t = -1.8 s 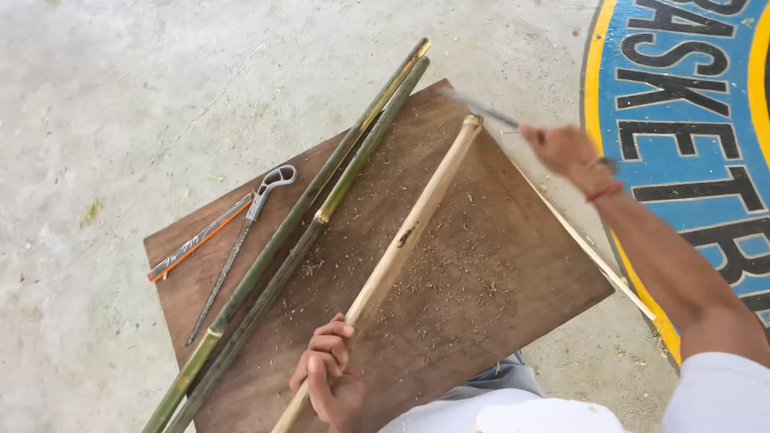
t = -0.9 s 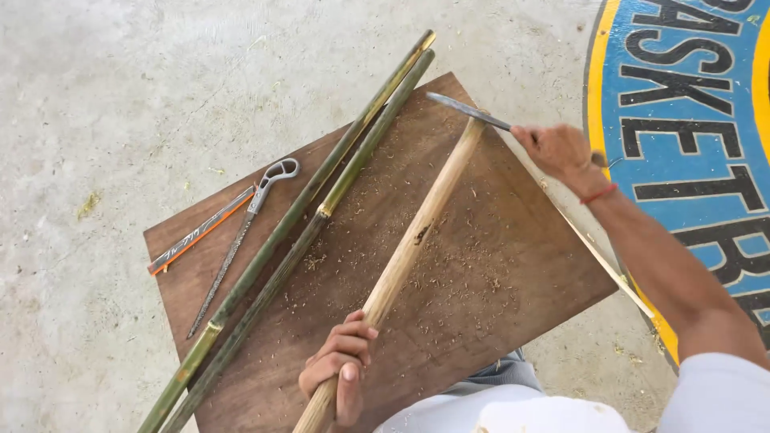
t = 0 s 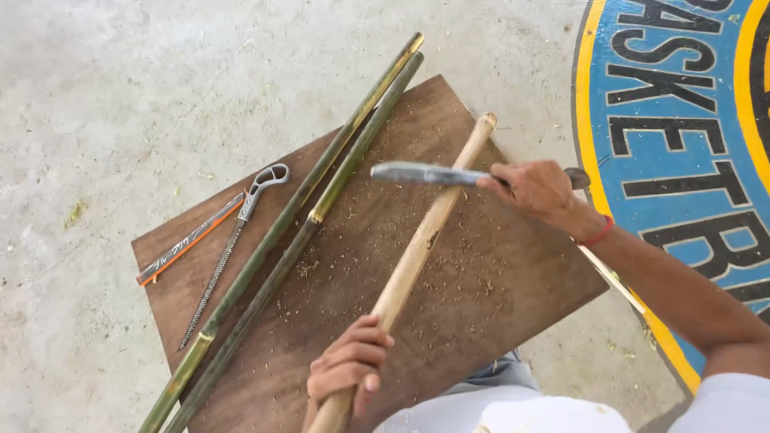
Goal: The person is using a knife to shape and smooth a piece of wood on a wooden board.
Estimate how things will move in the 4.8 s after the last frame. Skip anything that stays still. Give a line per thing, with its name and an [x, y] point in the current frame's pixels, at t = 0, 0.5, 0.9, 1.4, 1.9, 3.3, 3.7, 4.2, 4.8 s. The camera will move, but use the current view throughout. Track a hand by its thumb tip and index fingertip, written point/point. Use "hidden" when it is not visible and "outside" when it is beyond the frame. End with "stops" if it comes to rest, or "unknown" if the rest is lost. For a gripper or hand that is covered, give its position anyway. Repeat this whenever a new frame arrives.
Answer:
large knife with dark handle: [472, 178] [461, 191] [507, 149] [458, 191] [468, 202] [497, 156] [502, 132] [461, 173] [510, 141]
left hand: [377, 375]/[378, 378] [392, 386]/[373, 393] [387, 388]/[368, 392] [394, 385]/[376, 388] [388, 391]/[371, 394] [395, 382]/[376, 385] [395, 375]/[379, 380] [384, 393]/[363, 394] [369, 379]/[367, 384]
right hand: [483, 185]/[505, 186] [484, 186]/[508, 194] [510, 162]/[508, 162] [467, 198]/[485, 200] [477, 207]/[492, 207] [506, 158]/[523, 171] [508, 152]/[528, 167] [468, 180]/[488, 185] [513, 148]/[522, 167]

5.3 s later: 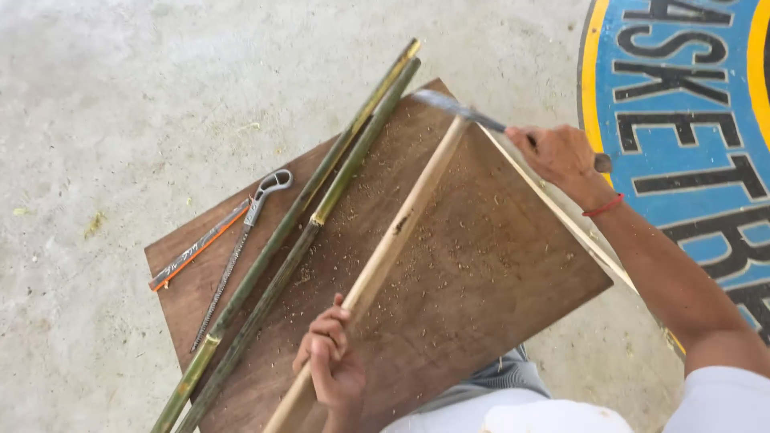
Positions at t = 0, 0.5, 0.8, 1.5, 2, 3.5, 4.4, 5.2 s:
pale wooden stick: [378, 267] [375, 265] [377, 268] [368, 269] [371, 274] [395, 268] [385, 265] [382, 264]
large knife with dark handle: [500, 127] [474, 172] [480, 162] [561, 99] [487, 135] [493, 141] [508, 134] [510, 122]
left hand: [322, 341]/[340, 357] [295, 343]/[318, 358] [302, 343]/[323, 359] [297, 337]/[315, 350] [304, 343]/[326, 350] [337, 364]/[347, 376] [315, 354]/[328, 375] [302, 364]/[314, 385]
right hand: [509, 134]/[516, 138] [482, 181]/[502, 187] [480, 169]/[496, 169] [555, 94]/[545, 125] [489, 130]/[494, 147] [501, 134]/[516, 155] [510, 146]/[521, 153] [511, 132]/[537, 148]

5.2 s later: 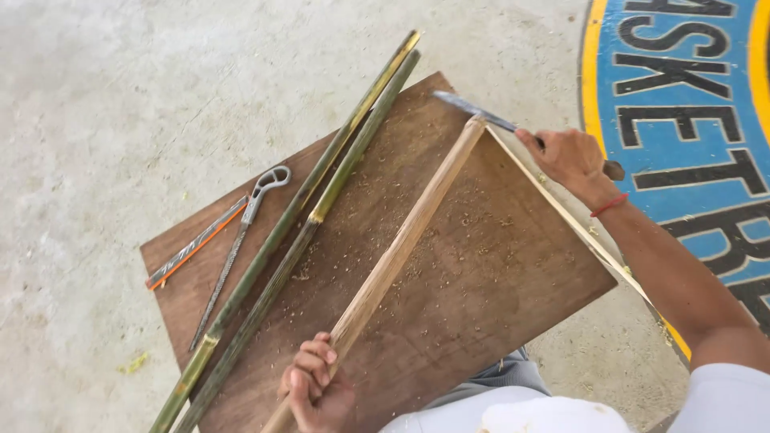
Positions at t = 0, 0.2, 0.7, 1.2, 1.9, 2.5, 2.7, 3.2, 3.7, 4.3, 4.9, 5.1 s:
pale wooden stick: [385, 272] [396, 272] [400, 271] [392, 269] [386, 274] [371, 276] [365, 279] [383, 278] [390, 279] [400, 265] [395, 273] [402, 270]
large knife with dark handle: [514, 127] [510, 130] [474, 166] [499, 155] [487, 162] [507, 130] [506, 130] [473, 172] [510, 124] [484, 174] [529, 144] [508, 161]
left hand: [304, 375]/[316, 396] [320, 382]/[332, 400] [342, 392]/[347, 403] [303, 361]/[330, 378] [296, 353]/[320, 370] [264, 373]/[296, 375] [293, 381]/[283, 365] [332, 359]/[337, 355] [337, 356]/[349, 359] [336, 351]/[349, 351] [337, 356]/[351, 356] [341, 358]/[354, 358]
right hand: [515, 137]/[541, 153] [518, 131]/[528, 144] [484, 175]/[510, 177] [513, 149]/[520, 158] [495, 159]/[515, 163] [511, 133]/[541, 155] [505, 130]/[536, 153] [480, 179]/[506, 180] [508, 142]/[521, 161] [495, 167]/[510, 171] [537, 147]/[550, 168] [521, 162]/[538, 170]

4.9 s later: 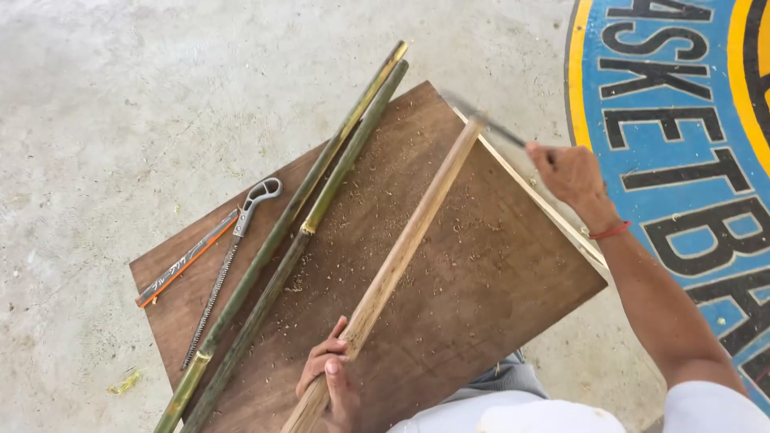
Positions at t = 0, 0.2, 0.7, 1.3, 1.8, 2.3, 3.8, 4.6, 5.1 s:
large knife with dark handle: [521, 143] [501, 160] [517, 124] [496, 133] [476, 159] [510, 114] [493, 127] [471, 167] [473, 155]
left hand: [331, 359]/[345, 359] [336, 361]/[349, 361] [326, 364]/[339, 367] [370, 410]/[363, 402] [330, 389]/[340, 396] [337, 400]/[345, 403] [305, 385]/[324, 396] [301, 379]/[322, 390] [310, 384]/[329, 393]
right hand: [529, 145]/[542, 166] [513, 161]/[530, 169] [520, 134]/[535, 146] [500, 142]/[528, 160] [485, 161]/[510, 171] [506, 129]/[529, 149] [493, 145]/[517, 164] [487, 164]/[501, 165] [480, 155]/[496, 163]

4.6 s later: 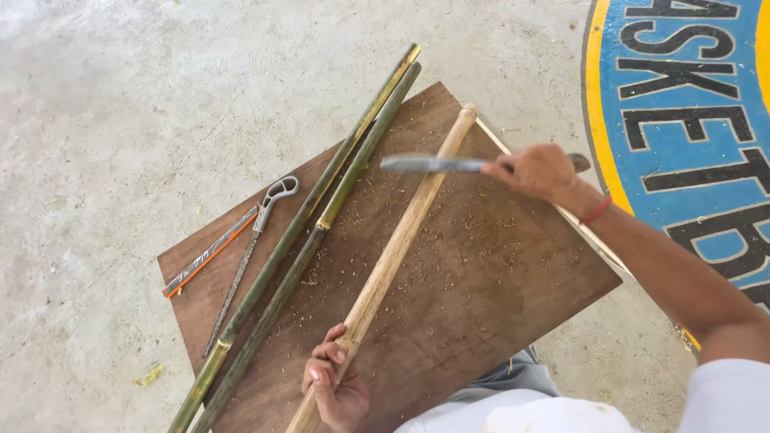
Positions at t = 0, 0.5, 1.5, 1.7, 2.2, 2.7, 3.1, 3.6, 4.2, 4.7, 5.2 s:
pale wooden stick: [385, 268] [390, 275] [405, 268] [405, 268] [398, 270] [384, 267] [382, 273] [392, 272] [402, 269] stops
large knife with dark handle: [479, 166] [480, 154] [499, 144] [486, 142] [505, 117] [480, 132] [520, 110] [586, 114] [498, 182] [512, 136] [497, 161]
left hand: [314, 368]/[334, 380] [322, 373]/[340, 384] [361, 392]/[361, 395] [371, 401]/[370, 403] [347, 390]/[356, 394] [304, 365]/[327, 374] [304, 372]/[329, 370] [345, 360]/[363, 358] [352, 365]/[369, 368] [342, 364]/[361, 368] [342, 364]/[360, 367]
right hand: [494, 163]/[508, 164] [487, 153]/[504, 162] [506, 145]/[524, 155] [495, 147]/[521, 159] [504, 134]/[526, 154] [477, 144]/[505, 158] [518, 115]/[546, 137] [587, 124]/[575, 132] [511, 183]/[535, 186] [517, 151]/[533, 160] [511, 157]/[528, 163]

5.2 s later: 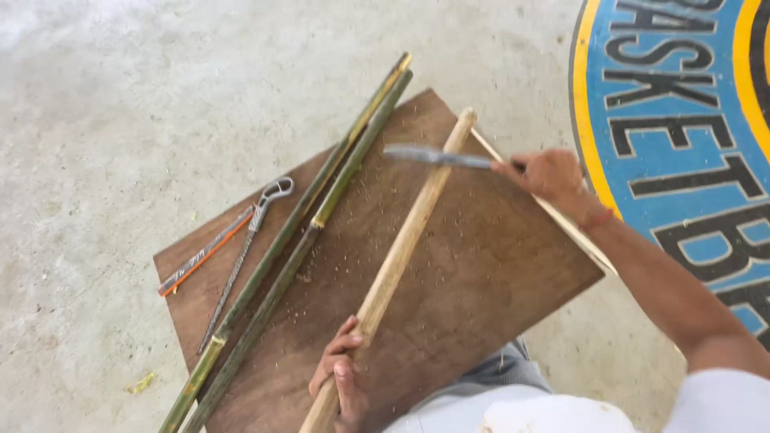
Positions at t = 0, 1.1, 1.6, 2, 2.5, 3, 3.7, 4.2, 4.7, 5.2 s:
large knife with dark handle: [487, 162] [501, 145] [491, 149] [511, 133] [492, 173] [489, 157] [511, 133] [536, 116] [534, 127] [489, 167]
left hand: [337, 362]/[354, 365] [349, 370]/[360, 372] [353, 367]/[361, 371] [352, 362]/[363, 368] [326, 341]/[345, 347] [318, 348]/[335, 356] [332, 350]/[350, 354] [327, 359]/[341, 362] [332, 355]/[348, 362] [336, 355]/[353, 360]
right hand: [500, 159]/[517, 164] [505, 153]/[530, 165] [502, 157]/[523, 159] [512, 139]/[534, 151] [500, 182]/[522, 178] [502, 163]/[524, 167] [507, 148]/[525, 155] [529, 136]/[550, 152] [535, 138]/[564, 166] [503, 169]/[526, 174]

